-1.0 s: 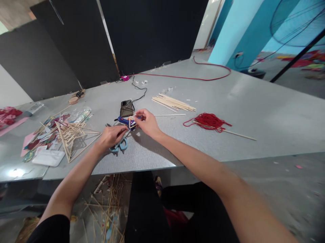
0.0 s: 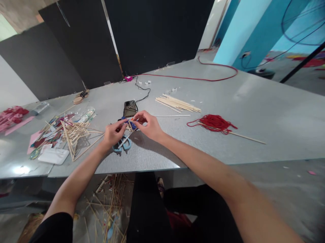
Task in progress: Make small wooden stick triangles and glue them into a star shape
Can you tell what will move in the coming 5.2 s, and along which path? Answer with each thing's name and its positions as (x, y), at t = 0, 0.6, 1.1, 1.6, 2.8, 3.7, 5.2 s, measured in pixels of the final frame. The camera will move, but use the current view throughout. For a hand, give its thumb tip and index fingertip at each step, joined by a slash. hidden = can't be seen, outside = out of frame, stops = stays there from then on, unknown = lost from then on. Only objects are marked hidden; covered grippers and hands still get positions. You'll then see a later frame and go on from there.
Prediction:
left hand: (127, 125)/(128, 121) (127, 125)/(129, 123) (126, 125)/(127, 125) (118, 116)/(120, 116) (117, 115)/(120, 117) (124, 121)/(126, 124) (123, 118)/(124, 124)
right hand: (131, 122)/(135, 119) (132, 123)/(134, 120) (131, 124)/(135, 119) (130, 122)/(134, 120) (131, 122)/(134, 119) (130, 121)/(131, 121) (156, 99)/(154, 111)

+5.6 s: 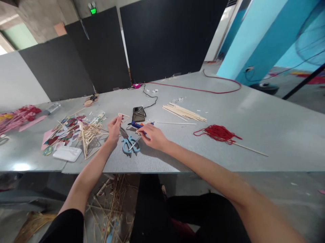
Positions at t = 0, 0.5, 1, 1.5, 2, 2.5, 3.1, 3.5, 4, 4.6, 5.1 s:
small wooden stick triangle: (123, 117) (121, 117) (107, 119) (135, 126) (138, 121) (137, 120) (140, 126) (138, 127) (146, 125) (148, 130) (152, 131)
light blue handled scissors: (128, 140) (126, 146) (126, 122) (173, 96) (180, 104) (204, 99) (178, 103) (176, 104) (168, 112) (155, 126) (156, 125)
left hand: (122, 115)/(123, 119) (118, 114)/(122, 119) (101, 119)/(109, 127) (132, 122)/(135, 126) (137, 117)/(139, 121) (139, 116)/(140, 121) (142, 123)/(138, 131) (140, 130)/(136, 134) (145, 127)/(148, 125) (147, 129)/(148, 128) (150, 131)/(152, 131)
right hand: (140, 135)/(137, 135) (125, 147)/(124, 143) (121, 128)/(124, 129) (161, 108)/(169, 105) (175, 110)/(179, 110) (193, 99)/(196, 104) (172, 112)/(178, 111) (171, 112)/(176, 112) (168, 121)/(173, 117) (153, 134)/(158, 131) (153, 135)/(158, 130)

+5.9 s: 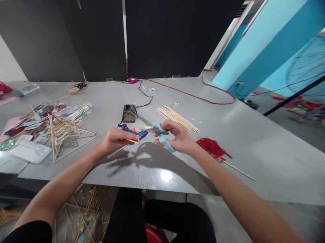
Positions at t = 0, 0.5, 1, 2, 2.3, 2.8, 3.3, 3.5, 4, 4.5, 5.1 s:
small wooden stick triangle: (134, 141) (139, 148) (142, 153) (144, 154) (144, 155) (145, 154) (145, 156) stops
light blue handled scissors: (158, 132) (159, 154) (158, 154) (158, 153) (158, 155) stops
left hand: (135, 143)/(139, 140) (136, 147)/(144, 149) (139, 150)/(146, 152) (139, 155)/(146, 155) (142, 152)/(145, 155) (142, 153)/(144, 156) (142, 154)/(143, 157) (142, 154)/(144, 157) stops
right hand: (153, 144)/(159, 135) (164, 151)/(164, 147) (164, 151)/(163, 147) (164, 150)/(163, 147) (165, 152)/(163, 147) (166, 152)/(162, 148) (166, 153)/(163, 148) (165, 153)/(163, 148) (164, 153)/(162, 149) (163, 154)/(164, 151) (163, 153)/(165, 152)

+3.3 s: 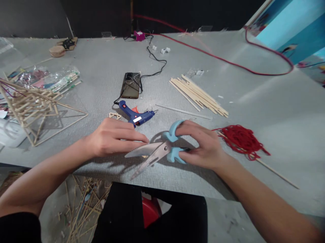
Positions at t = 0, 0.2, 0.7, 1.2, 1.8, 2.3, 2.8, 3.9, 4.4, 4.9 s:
small wooden stick triangle: (144, 152) (144, 152) (144, 154) (145, 155) (145, 155) (146, 155) (143, 153) (139, 155) (138, 153) (138, 152)
light blue handled scissors: (164, 148) (163, 149) (163, 150) (163, 151) (163, 150) (164, 150) hidden (165, 149) (171, 133) (181, 130)
left hand: (140, 150)/(142, 152) (140, 151)/(143, 153) (139, 150)/(143, 154) (140, 153)/(144, 155) (141, 154)/(145, 156) (141, 154)/(145, 156) (144, 152)/(148, 154) (134, 148)/(141, 154) (137, 141)/(156, 140) (132, 144)/(143, 142)
right hand: (175, 145)/(173, 139) (174, 145)/(172, 140) (172, 145)/(171, 141) (171, 145)/(174, 143) (171, 145)/(175, 145) (171, 144)/(176, 146) unknown

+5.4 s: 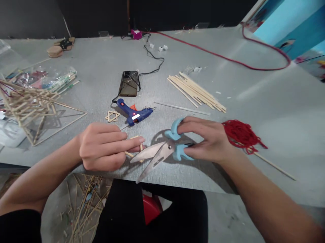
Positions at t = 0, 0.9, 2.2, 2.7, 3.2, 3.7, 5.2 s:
small wooden stick triangle: (135, 147) (135, 147) (133, 132) (135, 139) (126, 124) (135, 124) (133, 115)
light blue handled scissors: (167, 147) (169, 148) (161, 140) (160, 139) (165, 139) stops
left hand: (127, 153)/(122, 156) (124, 155)/(131, 158) (133, 143)/(136, 146) (128, 147)/(131, 153) (123, 124)/(129, 112) (127, 126)/(142, 116) (137, 115)/(135, 127)
right hand: (176, 142)/(176, 139) (178, 140)/(181, 143) (177, 139)/(171, 133) (174, 140)/(171, 135) (129, 124)/(126, 128) (135, 125)/(135, 129) (142, 131)/(137, 129)

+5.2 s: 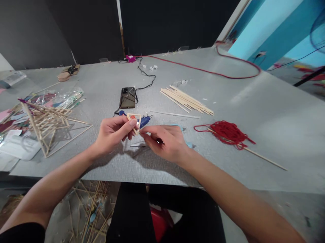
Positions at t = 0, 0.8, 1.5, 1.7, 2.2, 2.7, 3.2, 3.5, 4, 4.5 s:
small wooden stick triangle: (135, 122) (134, 121) (136, 121) (136, 120) (133, 117) (134, 122) (145, 126) (145, 132) (146, 133) (148, 133)
left hand: (138, 121)/(137, 131) (144, 133)/(143, 127) (141, 133)/(142, 131) (141, 133)/(141, 132) (138, 131)/(140, 127) (138, 137)/(142, 135) (138, 126)/(146, 123) (137, 121)/(145, 130) (137, 123)/(146, 131) (140, 127)/(147, 130)
right hand: (143, 135)/(139, 134) (145, 132)/(143, 131) (146, 130)/(144, 129) (147, 129)/(145, 128) (149, 130)/(147, 132) (143, 135)/(143, 133) (152, 126)/(151, 122) (150, 121)/(154, 136) (151, 121)/(155, 138) (152, 122)/(160, 140)

